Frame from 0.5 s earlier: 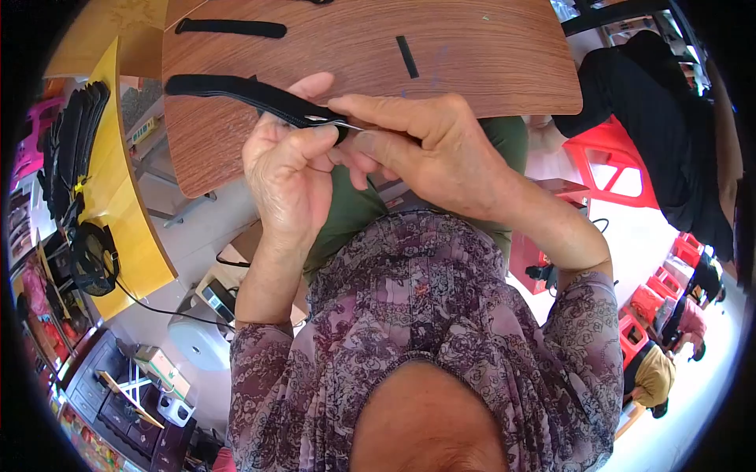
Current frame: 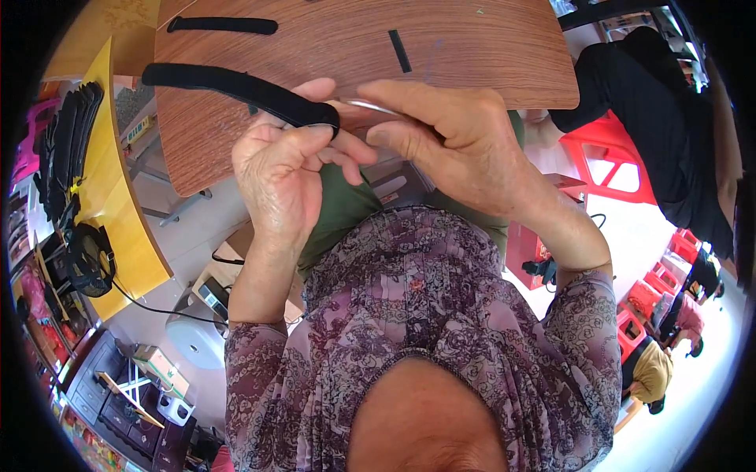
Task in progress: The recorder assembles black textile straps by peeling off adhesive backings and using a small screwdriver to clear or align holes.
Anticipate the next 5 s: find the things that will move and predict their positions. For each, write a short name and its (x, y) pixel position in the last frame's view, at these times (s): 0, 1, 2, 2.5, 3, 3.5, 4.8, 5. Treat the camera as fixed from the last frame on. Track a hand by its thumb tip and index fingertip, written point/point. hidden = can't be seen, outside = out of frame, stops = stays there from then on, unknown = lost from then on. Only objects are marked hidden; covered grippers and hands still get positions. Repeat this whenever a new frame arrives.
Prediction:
bundle of black straps: (242, 87) (349, 82) (338, 70) (357, 73) (364, 71) (402, 88) (253, 99) (249, 92)
small screwdriver: (380, 110) (417, 103) (371, 169) (392, 186) (404, 132) hidden outside outside
left hand: (319, 128)/(328, 87) (353, 182)/(373, 123) (369, 153)/(372, 102) (381, 162)/(380, 102) (390, 158)/(390, 101) (378, 141)/(399, 125) (217, 204)/(237, 198) (214, 200)/(235, 191)
right hand: (380, 132)/(384, 119) (400, 158)/(406, 155) (394, 168)/(401, 146) (399, 161)/(427, 156) (394, 165)/(405, 139) (392, 166)/(388, 151) outside (458, 5)/(464, 3)

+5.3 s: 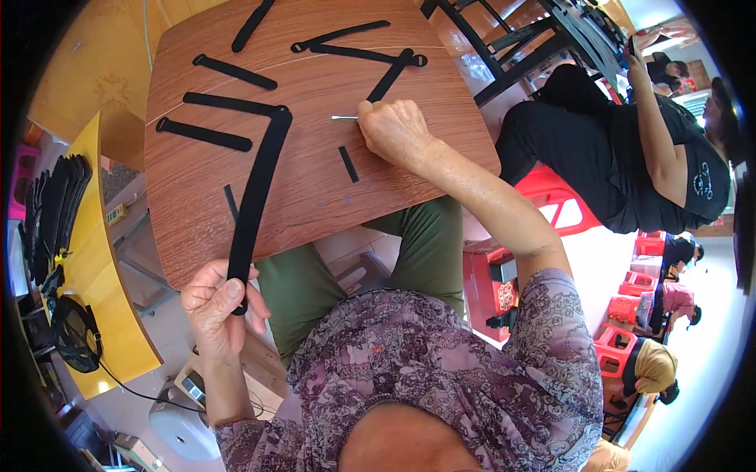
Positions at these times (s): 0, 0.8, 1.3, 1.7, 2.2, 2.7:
bundle of black straps: (256, 195) (279, 158) (310, 176) (267, 180) (240, 197) (230, 208)
small screwdriver: (351, 118) (357, 192) (360, 202) (364, 223) (340, 231) (332, 226)
black strap with buckle: (389, 78) (361, 133) stops
left hand: (232, 280)/(247, 273) (298, 197)/(311, 184) (320, 210)/(335, 194) (298, 206)/(301, 185) (285, 210)/(281, 198) (279, 217)/(276, 199)
right hand: (365, 126)/(376, 121) (337, 212)/(334, 197) (362, 224)/(345, 198) (376, 231)/(352, 196) (361, 240)/(331, 212) (346, 233)/(315, 209)

